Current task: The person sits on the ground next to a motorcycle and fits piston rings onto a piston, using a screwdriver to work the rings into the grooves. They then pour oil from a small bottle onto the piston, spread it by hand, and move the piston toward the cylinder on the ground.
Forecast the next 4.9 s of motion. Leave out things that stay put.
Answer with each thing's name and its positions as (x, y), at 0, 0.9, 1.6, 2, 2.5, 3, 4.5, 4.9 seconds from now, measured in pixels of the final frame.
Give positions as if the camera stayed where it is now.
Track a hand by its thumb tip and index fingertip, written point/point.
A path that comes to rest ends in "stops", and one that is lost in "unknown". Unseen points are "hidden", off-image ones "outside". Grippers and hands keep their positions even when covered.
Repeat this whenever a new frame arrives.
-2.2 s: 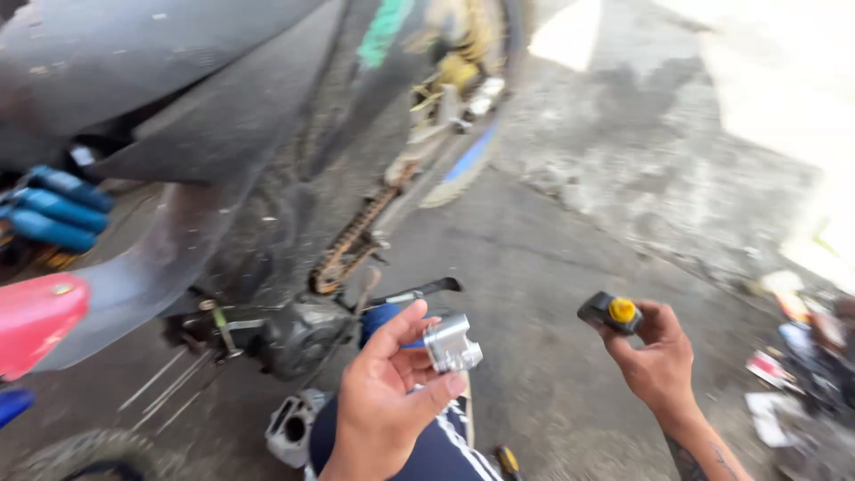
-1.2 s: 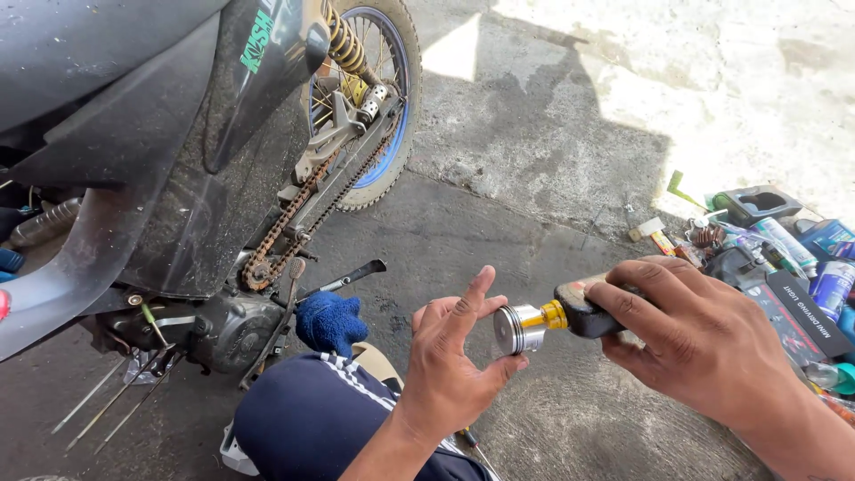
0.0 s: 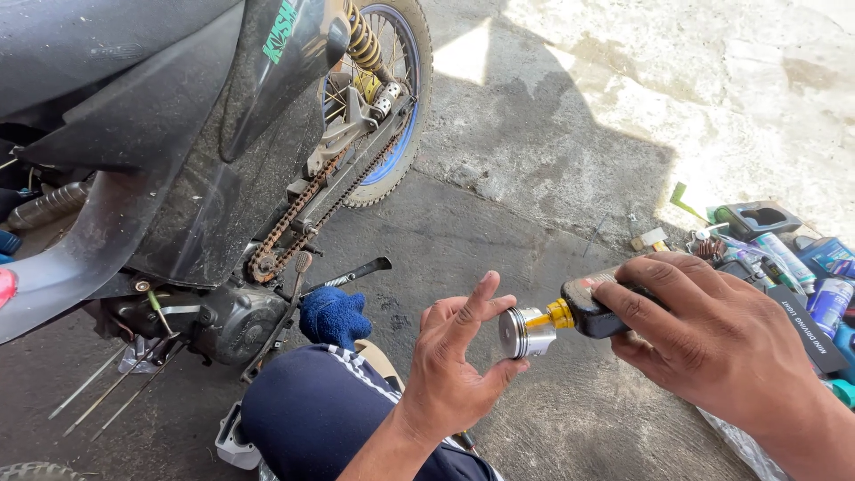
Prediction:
silver piston with rings: (525, 333) (529, 341) (527, 343) (527, 339) (518, 330) (513, 330) (508, 330) (503, 325)
small black oil bottle with yellow nozzle: (596, 306) (595, 305) (594, 308) (628, 314) (627, 327) (593, 329) (617, 330) (618, 338)
left hand: (521, 365)/(492, 278) (519, 371)/(495, 284) (519, 372)/(492, 287) (526, 373)/(486, 281) (516, 361)/(479, 285) (518, 359)/(480, 290) (521, 364)/(468, 287) (513, 361)/(460, 287)
right hand: (626, 335)/(598, 282) (622, 338)/(593, 282) (621, 348)/(591, 285) (635, 352)/(622, 293) (631, 363)/(621, 304) (616, 361)/(593, 307) (618, 367)/(608, 311) (625, 378)/(613, 318)

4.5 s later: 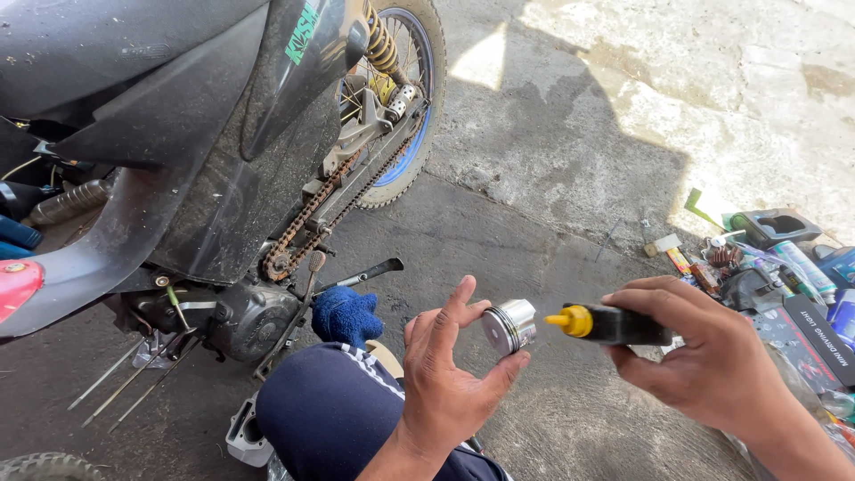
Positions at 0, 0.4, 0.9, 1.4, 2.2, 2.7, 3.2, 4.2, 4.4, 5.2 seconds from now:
silver piston with rings: (509, 326) (504, 321) (515, 348) (508, 359) (498, 374) (497, 339) (506, 333) (499, 332) (499, 331) (493, 326)
small black oil bottle with yellow nozzle: (617, 325) (618, 332) (574, 410) (571, 401) (560, 396) (587, 342) (589, 336) (577, 327) (580, 328) (594, 332)
left hand: (522, 359)/(469, 284) (514, 356)/(461, 285) (522, 383)/(479, 310) (520, 388)/(493, 326) (495, 405)/(513, 350) (498, 369)/(497, 314) (505, 365)/(492, 309) (502, 364)/(486, 310) (502, 362)/(485, 309) (492, 359)/(477, 306)
right hand: (619, 361)/(608, 306) (626, 371)/(613, 313) (598, 435)/(564, 388) (601, 410)/(558, 370) (587, 403)/(543, 386) (605, 371)/(571, 336) (615, 358)/(590, 317) (603, 355)/(579, 312) (605, 354)/(584, 314) (617, 360)/(592, 317)

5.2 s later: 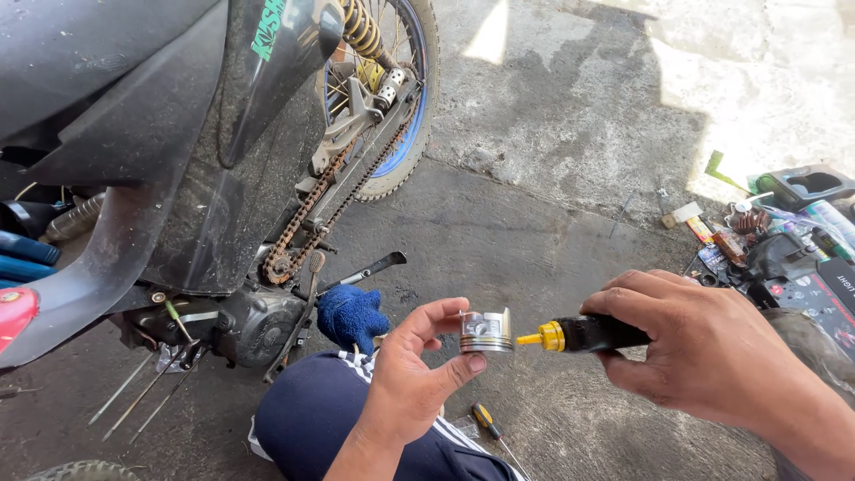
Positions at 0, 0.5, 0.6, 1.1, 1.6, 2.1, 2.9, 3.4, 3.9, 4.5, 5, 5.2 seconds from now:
silver piston with rings: (486, 331) (494, 334) (496, 334) (489, 331) (482, 332) (480, 330) (491, 331) (492, 330) (489, 330) (473, 316) (388, 274) (353, 294)
small black oil bottle with yellow nozzle: (594, 333) (577, 332) (575, 334) (590, 337) (593, 338) (596, 332) (588, 330) (565, 334) (554, 336) (550, 302) (486, 294) (461, 281)
left hand: (486, 368)/(468, 310) (495, 369)/(473, 314) (496, 370)/(475, 316) (490, 366)/(467, 313) (483, 371)/(465, 314) (470, 348)/(474, 320) (471, 339)/(498, 346) (475, 341)/(507, 349) (474, 343)/(504, 349) (465, 327)/(488, 335) (373, 288)/(398, 294) (334, 305)/(366, 304)
right hand: (620, 362)/(592, 316) (606, 356)/(577, 312) (603, 357)/(575, 313) (617, 361)/(589, 316) (610, 356)/(582, 313) (609, 356)/(582, 311) (607, 359)/(583, 317) (604, 361)/(576, 319) (598, 367)/(570, 327) (581, 341)/(570, 302) (493, 318)/(506, 308) (475, 303)/(484, 294)

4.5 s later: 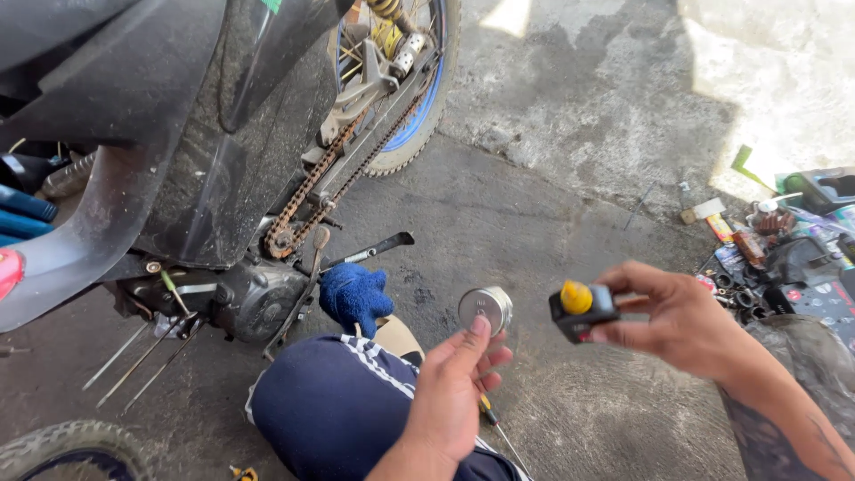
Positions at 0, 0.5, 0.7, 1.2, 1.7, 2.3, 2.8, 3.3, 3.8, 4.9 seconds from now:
silver piston with rings: (485, 311) (397, 264) (359, 283) (214, 296) (178, 368) (174, 435) (189, 454) (233, 437) (255, 432) (198, 473)
small black oil bottle with yellow nozzle: (583, 311) (494, 284) (467, 269) (464, 245) (465, 290) stops
left hand: (476, 323)/(499, 331) (381, 279)/(407, 285) (340, 296)/(372, 294) (198, 304)/(239, 285) (156, 400)/(188, 385) (163, 456)/(186, 438) (184, 473)/(187, 461) (227, 455)/(233, 445) (248, 450)/(256, 442) outside/(177, 465)
right hand: (596, 341)/(587, 299) (497, 306)/(511, 296) (480, 290)/(489, 281) (478, 271)/(486, 260) (529, 283)/(528, 282) (413, 267)/(404, 239) (377, 267)/(379, 261) outside outside outside

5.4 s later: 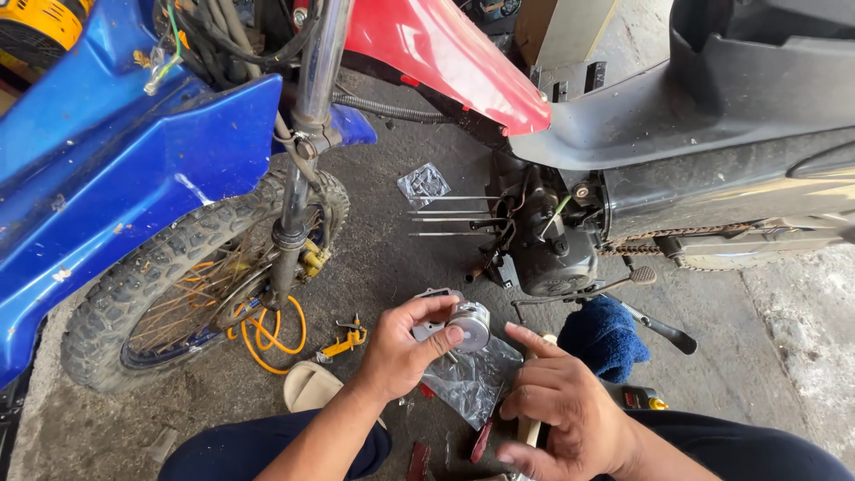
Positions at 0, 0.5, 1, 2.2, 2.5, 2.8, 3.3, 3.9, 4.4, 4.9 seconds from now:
silver piston with rings: (468, 326) (468, 323) (478, 333) (465, 293) (464, 290) (465, 289) (471, 297) (475, 297) (502, 310) (497, 319)
left hand: (459, 337)/(458, 304) (453, 328)/(463, 313) (466, 335)/(463, 326) (442, 284)/(456, 305) (440, 283)/(454, 304) (442, 283)/(452, 309) (453, 295)/(460, 307) (466, 300)/(459, 292) (495, 315)/(484, 307) (490, 323)/(480, 316)
right hand: (502, 451)/(513, 431) (483, 468)/(504, 448) (482, 388)/(501, 315) (627, 326)/(641, 333) (624, 329)/(630, 338) (633, 336)/(639, 333) (556, 318)/(578, 324) (579, 333)/(615, 327) (484, 340)/(502, 279) (483, 354)/(500, 284)

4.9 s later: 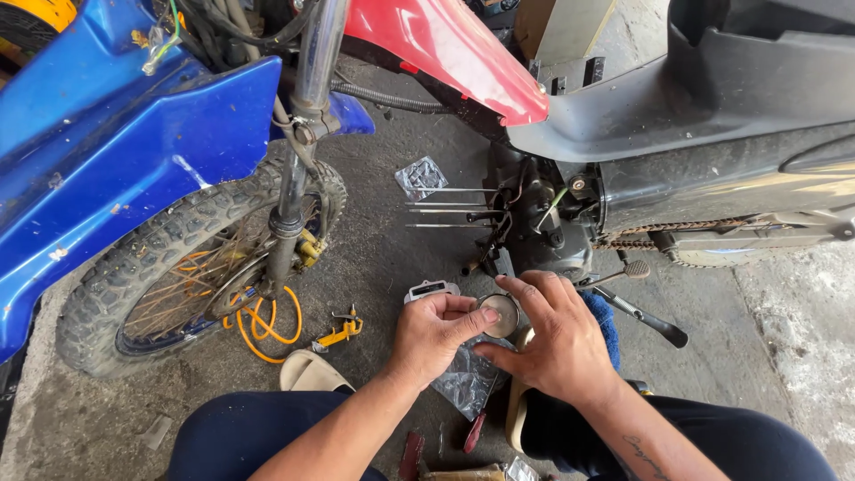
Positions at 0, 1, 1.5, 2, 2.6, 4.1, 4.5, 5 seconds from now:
silver piston with rings: (497, 315) (491, 332) (494, 335) (493, 339) (478, 323) (482, 338) stops
left hand: (490, 320)/(480, 312) (485, 326)/(473, 317) (491, 332)/(476, 316) (491, 338)/(477, 312) (481, 354)/(469, 301) (477, 368)/(479, 318) stops
right hand: (483, 350)/(500, 280) (494, 360)/(491, 305) (490, 366)/(490, 310) (486, 362)/(491, 313) (514, 363)/(521, 310) (512, 334)/(491, 319) (518, 341)/(494, 334) (509, 351)/(487, 345)

